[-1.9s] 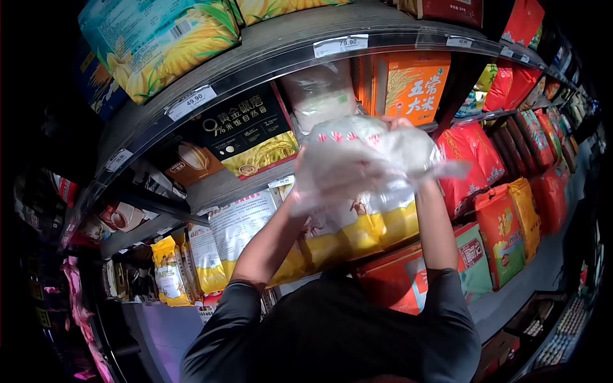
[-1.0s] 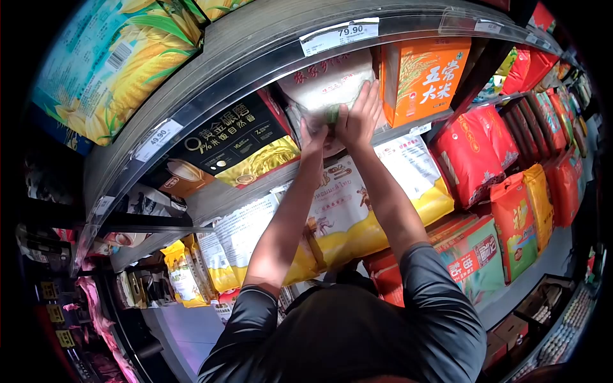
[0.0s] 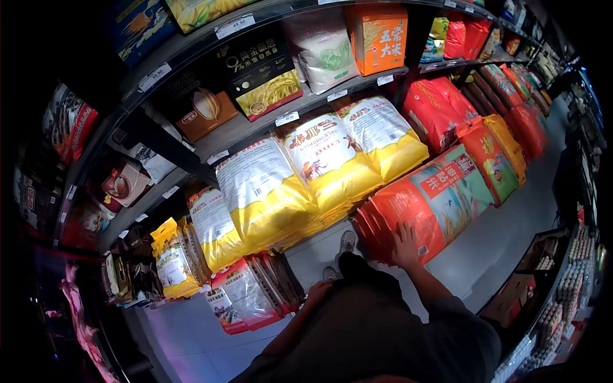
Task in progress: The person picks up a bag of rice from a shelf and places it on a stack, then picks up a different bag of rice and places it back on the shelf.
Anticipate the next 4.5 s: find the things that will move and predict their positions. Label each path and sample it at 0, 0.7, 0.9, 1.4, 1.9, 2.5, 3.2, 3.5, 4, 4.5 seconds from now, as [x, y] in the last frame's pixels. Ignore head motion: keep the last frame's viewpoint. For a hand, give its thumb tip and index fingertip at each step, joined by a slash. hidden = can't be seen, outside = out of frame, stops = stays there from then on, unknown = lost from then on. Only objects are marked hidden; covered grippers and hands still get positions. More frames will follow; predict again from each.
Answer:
left hand: [330, 281]/[332, 279] [497, 278]/[502, 265] [560, 318]/[574, 302] unknown
right hand: [397, 243]/[396, 227] [450, 305]/[449, 302] [453, 333]/[451, 336] [472, 298]/[469, 298] [497, 259]/[495, 258] [503, 245]/[500, 246] [523, 227]/[520, 228] [524, 224]/[522, 227] [538, 204]/[537, 207] [545, 188]/[543, 190]

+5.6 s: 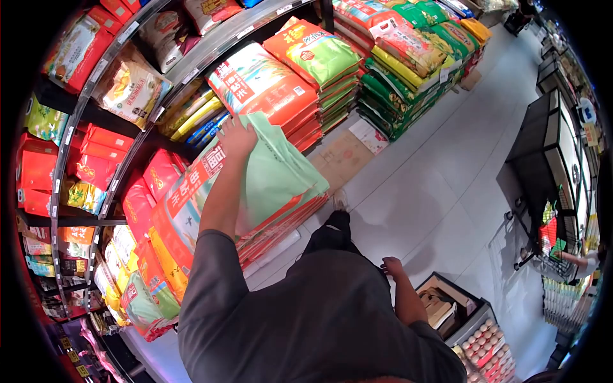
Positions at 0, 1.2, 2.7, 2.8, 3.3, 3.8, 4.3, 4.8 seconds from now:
left hand: [250, 122]/[234, 112] [268, 102]/[265, 111] [272, 98]/[265, 108] [285, 83]/[279, 93] [308, 77]/[298, 83] [312, 72]/[308, 77] [311, 73]/[313, 75] [312, 72]/[312, 72]
right hand: [383, 256]/[382, 257] [387, 136]/[386, 138] [353, 63]/[353, 66] [353, 64]/[353, 67] [352, 64]/[351, 68] [350, 58]/[350, 61] [347, 51]/[347, 55] [349, 61]/[351, 64]

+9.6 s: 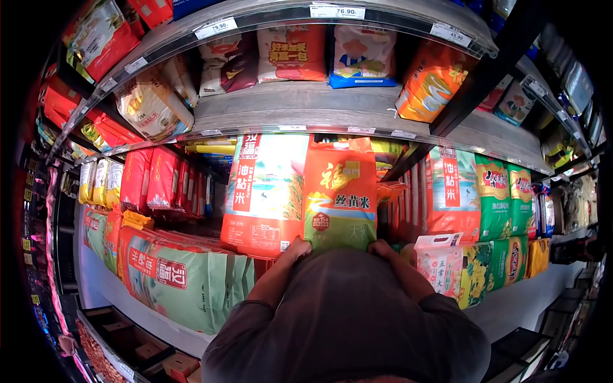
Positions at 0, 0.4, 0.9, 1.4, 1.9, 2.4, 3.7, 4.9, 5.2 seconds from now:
orange and green rice bag: [340, 197] [340, 198] [341, 197] [341, 197] [342, 201] [341, 201] [336, 210] stops
left hand: [308, 246]/[307, 246] [308, 245]/[308, 247] [308, 246]/[309, 246] [309, 246]/[310, 245] [308, 249]/[309, 244] [305, 249]/[303, 245] [307, 259]/[304, 263] [308, 255]/[307, 257] [308, 254]/[306, 258]
right hand: [370, 245]/[368, 248] [369, 245]/[368, 248] [368, 247]/[367, 249] [367, 249]/[365, 250] [367, 248]/[367, 253] [367, 250]/[368, 252] [368, 256]/[367, 260] [365, 262]/[370, 259] [364, 262]/[368, 259]

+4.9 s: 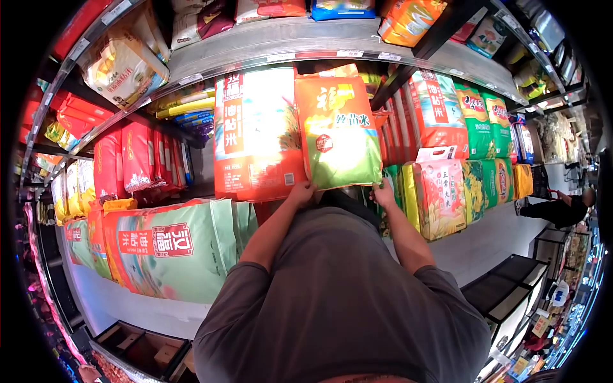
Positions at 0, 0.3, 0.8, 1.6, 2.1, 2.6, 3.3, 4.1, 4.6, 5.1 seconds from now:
left hand: [316, 182]/[314, 187] [316, 183]/[313, 188] [315, 183]/[313, 189] [315, 183]/[313, 188] [315, 185]/[312, 190] [316, 184]/[313, 190] [315, 184]/[312, 190] [318, 187]/[317, 191] [324, 251]/[322, 255] [347, 246]/[344, 247]
right hand: [374, 181]/[377, 178] [373, 181]/[376, 178] [370, 184]/[377, 178] [371, 184]/[375, 179] [373, 182]/[374, 179] [374, 183]/[374, 180] [367, 184]/[372, 180] [384, 275]/[382, 274] [379, 314]/[376, 314] [425, 255]/[423, 252]

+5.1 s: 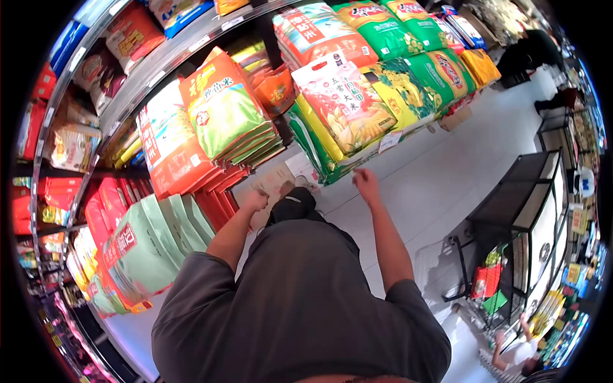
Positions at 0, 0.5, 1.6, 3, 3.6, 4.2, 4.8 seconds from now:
pink rice bag with handle: [344, 103] [343, 101] [340, 105] [344, 122] [352, 157] [322, 225] [263, 256]
left hand: [266, 196]/[266, 199] [253, 208]/[255, 212] [331, 118]/[333, 126] [321, 118]/[337, 119] [324, 170]/[332, 171] [296, 262]/[309, 250] [252, 295]/[256, 282]
right hand: [357, 173]/[355, 170] [363, 131]/[362, 129] [378, 102]/[378, 108] [367, 98]/[362, 108] [382, 139]/[373, 141] [357, 208]/[347, 212] [266, 241]/[269, 251]

